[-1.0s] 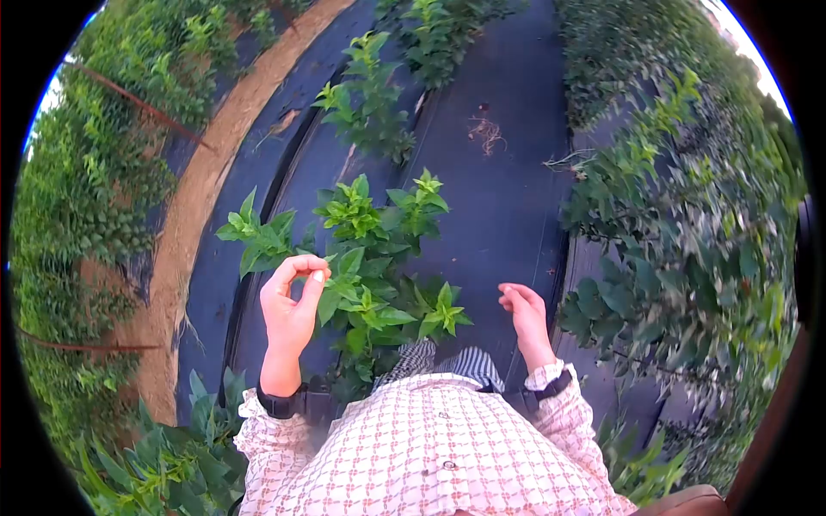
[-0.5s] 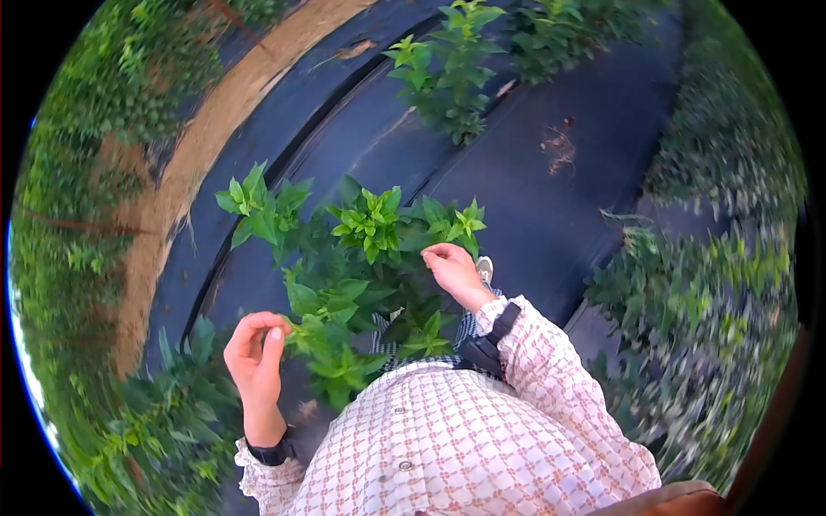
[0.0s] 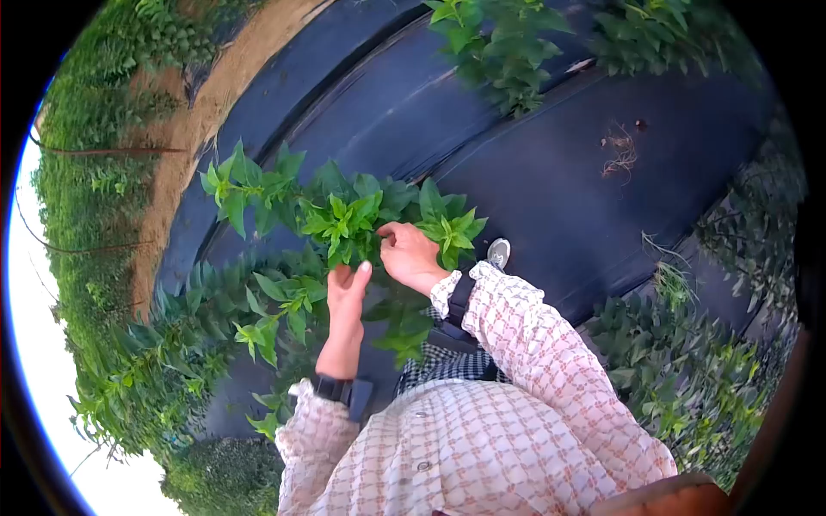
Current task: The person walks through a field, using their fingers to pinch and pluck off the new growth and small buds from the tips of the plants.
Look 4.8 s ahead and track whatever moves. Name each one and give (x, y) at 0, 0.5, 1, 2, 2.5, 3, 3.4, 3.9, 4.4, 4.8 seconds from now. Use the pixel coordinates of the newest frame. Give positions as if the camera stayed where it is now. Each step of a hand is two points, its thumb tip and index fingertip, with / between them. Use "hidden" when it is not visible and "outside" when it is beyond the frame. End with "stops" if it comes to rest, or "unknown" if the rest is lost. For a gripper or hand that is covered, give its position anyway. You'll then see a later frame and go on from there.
bushy green plant shoot: (345, 226) (330, 210) (312, 212) (296, 237) (309, 252) (331, 251) (331, 251) hidden hidden hidden
left hand: (365, 266)/(343, 261) (333, 227)/(328, 224) (323, 222)/(315, 221) (305, 247)/(312, 243) (324, 263)/(328, 256) (340, 248)/(318, 232) (473, 99)/(468, 77) outside outside outside
right hand: (387, 241)/(384, 232) (363, 225)/(370, 220) (349, 225)/(352, 224) (344, 240)/(346, 235) (348, 256)/(345, 251) (448, 219)/(451, 221) (618, 199)/(607, 196) (706, 95)/(693, 99) (681, 29)/(673, 36) outside/(613, 10)

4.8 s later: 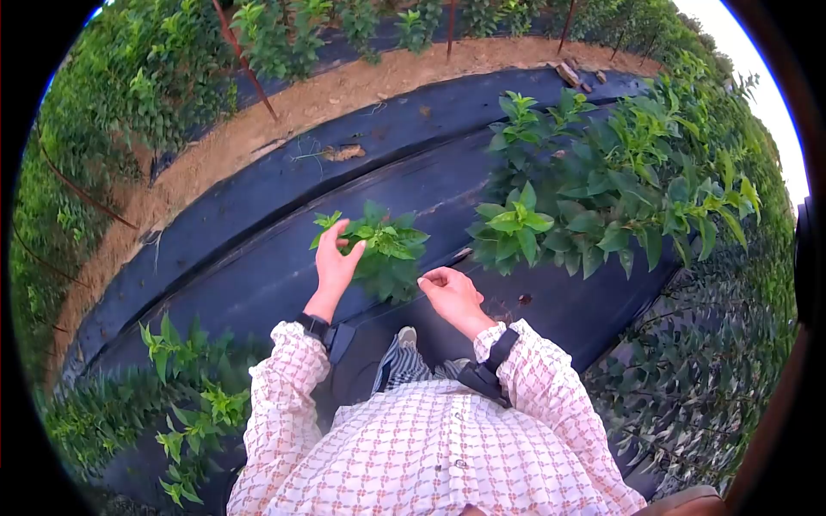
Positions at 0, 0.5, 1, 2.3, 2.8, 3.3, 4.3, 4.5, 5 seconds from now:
small leafy plant shoot: (386, 237) (417, 261) (434, 282) (438, 275) (407, 232) stops
broad-leaved plant shoot: (518, 219) (518, 219) (518, 219) (518, 219) (518, 219) (532, 229) (537, 246) (536, 246) (543, 249)
left hand: (358, 238)/(347, 223) (417, 289)/(416, 284) (421, 268)/(437, 256) (427, 252)/(426, 250) (498, 227)/(496, 207) (521, 234)/(524, 224) (525, 255)/(525, 251) (525, 255)/(528, 250) (533, 256)/(533, 255)
right hand: (421, 281)/(427, 283) (419, 262)/(437, 261) (442, 286)/(453, 293) (448, 281)/(454, 286) (527, 244)/(536, 239) (532, 234)/(538, 236) (541, 250)/(533, 256) (537, 252)/(530, 259) (542, 255)/(536, 271)

